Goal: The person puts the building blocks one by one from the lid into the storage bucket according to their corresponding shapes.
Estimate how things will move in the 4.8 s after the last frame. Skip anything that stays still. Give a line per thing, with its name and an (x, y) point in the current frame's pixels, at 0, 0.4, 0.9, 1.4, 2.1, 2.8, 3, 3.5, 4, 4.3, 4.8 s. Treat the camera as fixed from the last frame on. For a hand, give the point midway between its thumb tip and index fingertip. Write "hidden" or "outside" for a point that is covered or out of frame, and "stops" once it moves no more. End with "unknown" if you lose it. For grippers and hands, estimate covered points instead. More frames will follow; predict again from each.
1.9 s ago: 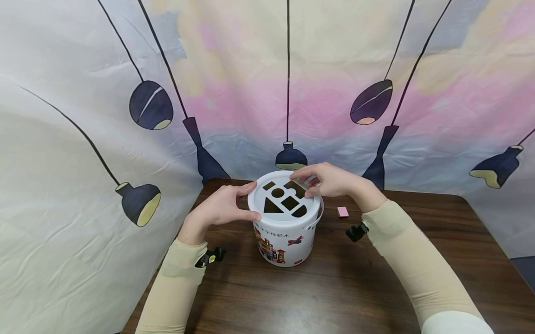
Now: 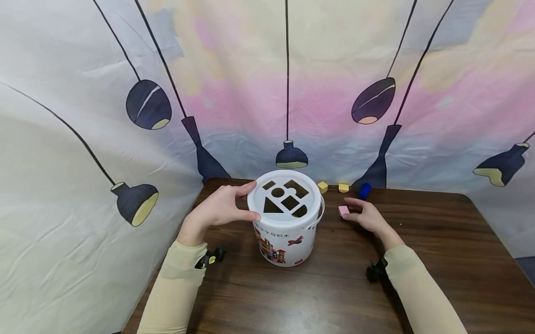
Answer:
pink block: (344, 211) (344, 211) (343, 210) (343, 211) (341, 196) (337, 192) (334, 192) (329, 190) (315, 195) (309, 200) (305, 206)
right hand: (338, 207) (338, 210) (337, 210) (335, 210) (335, 198) (331, 192) (328, 192) (323, 191) (311, 195) (304, 198) (297, 205)

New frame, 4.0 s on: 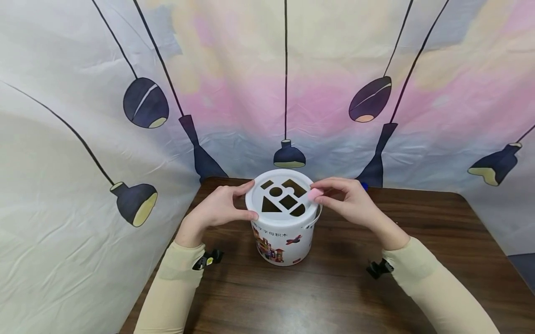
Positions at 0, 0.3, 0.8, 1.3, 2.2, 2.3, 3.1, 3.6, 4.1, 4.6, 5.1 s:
pink block: (314, 194) (308, 198) (302, 204) (298, 208) hidden hidden hidden hidden hidden hidden hidden
right hand: (309, 194) (302, 197) (295, 204) (292, 209) (294, 208) (294, 208) (334, 184) (354, 189) (357, 188) stops

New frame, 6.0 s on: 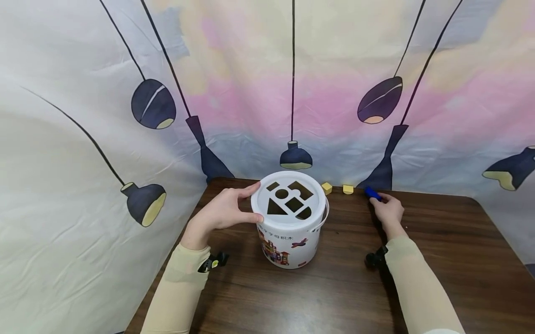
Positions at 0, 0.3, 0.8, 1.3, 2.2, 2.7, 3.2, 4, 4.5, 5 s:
blue cylinder block: (373, 194) (374, 196) (373, 198) (366, 192) (352, 193) (344, 187) (339, 182) (298, 187) (284, 187) (281, 189)
right hand: (370, 196) (372, 197) (372, 196) (365, 190) (350, 188) (344, 182) (338, 175) (296, 179) (281, 180) (278, 181)

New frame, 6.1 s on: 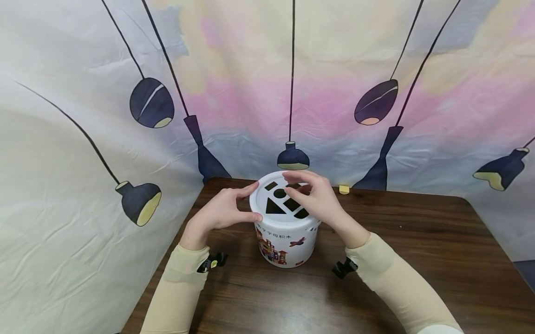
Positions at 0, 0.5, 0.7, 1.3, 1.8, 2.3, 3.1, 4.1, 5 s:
right hand: (278, 182) (289, 178) (312, 173) (340, 186) (342, 189) (340, 189) (334, 195) (334, 192) (328, 197)

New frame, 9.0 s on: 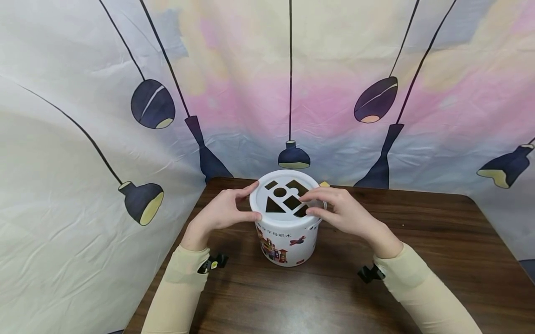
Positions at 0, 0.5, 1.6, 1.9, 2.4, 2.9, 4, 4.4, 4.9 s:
yellow cube block: (324, 185) (324, 185) (324, 185) (325, 186) (325, 185) (325, 185) (326, 185) (331, 191) (333, 200)
right hand: (298, 207) (308, 200) (324, 187) (323, 187) (322, 188) (321, 187) (322, 188) (325, 192) (328, 200)

